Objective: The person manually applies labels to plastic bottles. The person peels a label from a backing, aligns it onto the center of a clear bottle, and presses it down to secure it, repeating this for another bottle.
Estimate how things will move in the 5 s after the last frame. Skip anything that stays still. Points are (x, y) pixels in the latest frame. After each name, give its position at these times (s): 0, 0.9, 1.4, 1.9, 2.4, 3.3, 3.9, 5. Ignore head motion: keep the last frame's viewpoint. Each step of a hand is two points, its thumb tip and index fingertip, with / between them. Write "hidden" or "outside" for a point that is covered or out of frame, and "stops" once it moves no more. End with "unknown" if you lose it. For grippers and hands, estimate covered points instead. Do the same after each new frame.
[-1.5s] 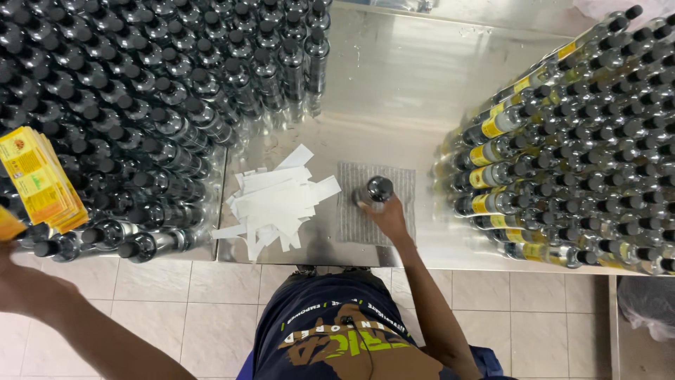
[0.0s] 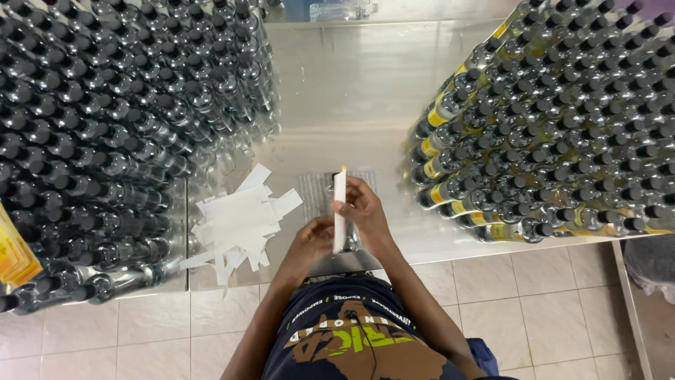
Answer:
yellow label with white backing: (340, 209) (352, 211) (342, 233) (366, 211) (369, 205) (358, 206) (357, 205) (360, 212)
left hand: (333, 231)/(337, 218) (330, 197)/(329, 191) (344, 196)/(340, 185) (360, 214)/(362, 202) (331, 203)/(341, 202) (340, 209)/(345, 204) (336, 204)/(339, 193) (352, 206)/(358, 195)
right hand: (332, 204)/(338, 178) (344, 212)/(355, 187) (361, 206)/(359, 206) (366, 214)/(366, 212) (398, 200)/(395, 201) (362, 212)/(357, 212) (373, 202)/(374, 199) (367, 214)/(366, 202)

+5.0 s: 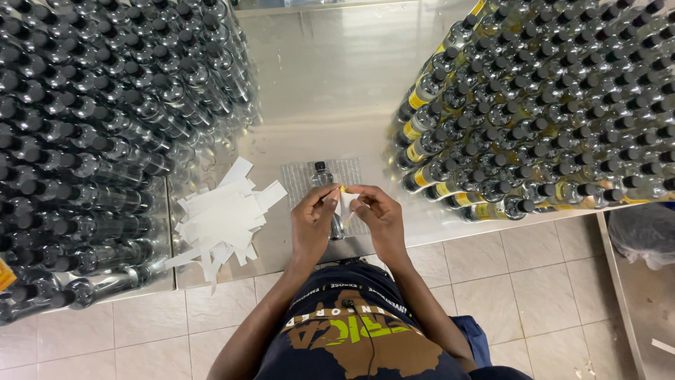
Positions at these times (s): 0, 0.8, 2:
yellow label with white backing: (344, 201) (278, 235) (190, 264)
left hand: (335, 195)/(340, 183) (256, 221)/(266, 215) (174, 275)/(171, 260)
right hand: (350, 203)/(349, 190) (284, 229)/(272, 220) (197, 259)/(183, 245)

